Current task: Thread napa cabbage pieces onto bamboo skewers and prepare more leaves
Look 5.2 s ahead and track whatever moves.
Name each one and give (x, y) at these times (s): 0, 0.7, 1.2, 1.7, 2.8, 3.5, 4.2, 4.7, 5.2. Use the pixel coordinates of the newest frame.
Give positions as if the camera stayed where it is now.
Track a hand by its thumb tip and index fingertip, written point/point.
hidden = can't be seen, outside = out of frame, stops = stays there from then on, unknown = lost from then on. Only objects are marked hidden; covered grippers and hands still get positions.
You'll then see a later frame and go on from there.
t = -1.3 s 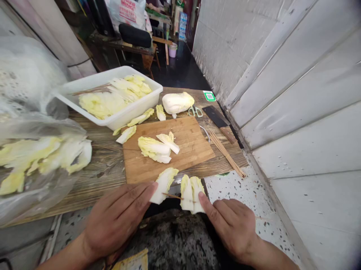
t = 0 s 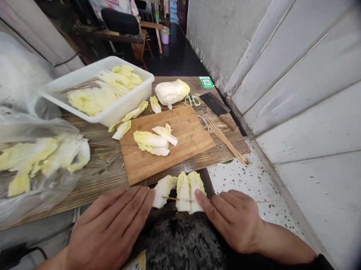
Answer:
bamboo skewer with cabbage leaves: (189, 194) (184, 190) (188, 195) (183, 195) (181, 133) (206, 140) (203, 144) stops
small napa cabbage leaf: (164, 191) (160, 190) (163, 193) (161, 195) (173, 123) (201, 133) stops
left hand: (137, 216)/(155, 200) (138, 200)/(153, 187) (138, 219)/(155, 201) (133, 222)/(153, 203) (164, 150)/(157, 140) (199, 137)/(199, 137) (196, 132)/(196, 133) (193, 131)/(192, 132) unknown
right hand: (212, 211)/(197, 192) (208, 203)/(194, 187) (211, 212)/(197, 192) (205, 210)/(191, 192) (190, 149)/(189, 141) (200, 156)/(196, 159) (199, 156)/(195, 160) (195, 155)/(191, 159) (196, 154)/(192, 158)

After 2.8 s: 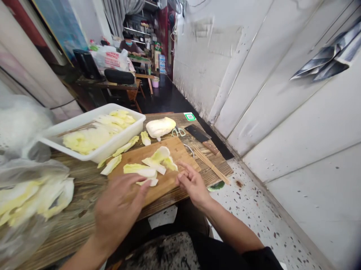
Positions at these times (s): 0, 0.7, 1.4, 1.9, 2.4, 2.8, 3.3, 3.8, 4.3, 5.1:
bamboo skewer with cabbage leaves: (168, 161) (191, 165) (189, 170) (187, 171) (188, 170) (188, 170) (188, 169) (189, 171) (187, 167) (188, 167)
small napa cabbage leaf: (161, 154) (186, 159) (186, 159) (185, 159) (185, 159) (185, 159) (184, 159) (187, 159) (184, 156) (187, 161)
left hand: (152, 177)/(146, 170) (185, 163)/(185, 163) (182, 159)/(183, 159) (179, 158)/(179, 159) unknown
right hand: (175, 174)/(175, 167) (187, 181)/(183, 185) (185, 181)/(182, 186) (182, 181)/(179, 186) (183, 179)/(180, 184) (182, 180)/(179, 184) (182, 180)/(178, 184) (182, 180)/(179, 185) (183, 178)/(179, 181) (182, 178)/(177, 182)

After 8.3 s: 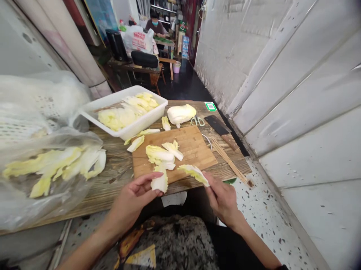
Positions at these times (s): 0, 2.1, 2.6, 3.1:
bamboo skewer with cabbage leaves: (195, 174) (192, 209) stops
broad napa cabbage leaf: (160, 179) (154, 211) (156, 211) (158, 210)
left hand: (162, 188)/(162, 175) (138, 220)/(157, 203) unknown
right hand: (208, 186)/(201, 173) (215, 225)/(198, 206) (215, 225)/(199, 206) (217, 229)/(201, 206)

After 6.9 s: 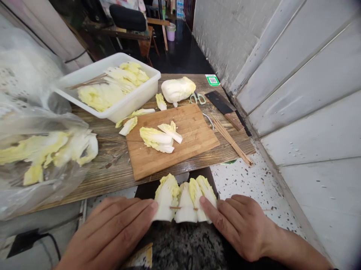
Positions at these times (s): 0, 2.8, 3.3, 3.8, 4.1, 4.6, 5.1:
bamboo skewer with cabbage leaves: (195, 201) (200, 206) (195, 203) (187, 196) (189, 196) (189, 201) (189, 153)
small napa cabbage leaf: (186, 203) (191, 208) (185, 205) (178, 199) (180, 199) (180, 204) (183, 144)
broad napa cabbage leaf: hidden hidden hidden (160, 192) (165, 195) (167, 204) (174, 138)
right hand: (220, 222)/(201, 200) (229, 231)/(207, 207) (221, 225)/(201, 203) (214, 217)/(195, 196) (215, 218)/(196, 195) (211, 218)/(193, 199) (209, 153)/(209, 164)

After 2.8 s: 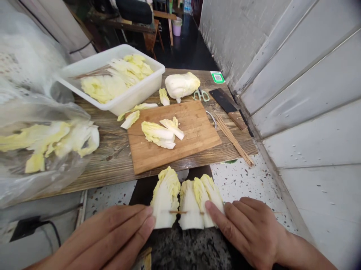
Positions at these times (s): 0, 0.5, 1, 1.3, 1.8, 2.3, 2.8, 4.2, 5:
bamboo skewer with cabbage leaves: (199, 204) (194, 200) (187, 193) (188, 193) (189, 198) (191, 149) (186, 137) (205, 127) (202, 128)
small napa cabbage leaf: (190, 205) (184, 202) (177, 196) (179, 195) (179, 201) (185, 140) (183, 132) (205, 120) (202, 122)
broad napa cabbage leaf: hidden hidden (159, 187) (164, 190) (166, 199) (176, 133) (178, 121) (200, 109) (196, 111)
right hand: (228, 231)/(206, 205) (220, 224)/(201, 200) (213, 216)/(195, 193) (214, 217)/(195, 193) (210, 216)/(192, 196) (210, 150)/(210, 162) (201, 149)/(195, 140) (198, 145)/(189, 147) (196, 147)/(188, 150)

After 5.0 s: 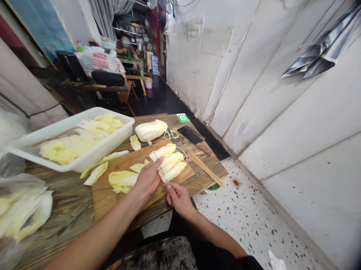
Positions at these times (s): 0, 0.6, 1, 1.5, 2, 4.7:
bamboo skewer with cabbage leaves: (171, 164) (174, 165) (171, 167) (173, 168) (169, 165) (97, 114)
broad napa cabbage leaf: (163, 151) (167, 152) (165, 154) (167, 155) (163, 154) (102, 106)
left hand: (165, 158)/(166, 156) (163, 153)/(167, 152) (156, 152)/(163, 152) (158, 154)/(164, 153) (135, 168)/(140, 163) unknown
right hand: (167, 184)/(161, 189) (168, 188)/(164, 191) (167, 189)/(163, 194) (168, 190)/(166, 199) (184, 181)/(178, 183) (55, 103)/(59, 103)

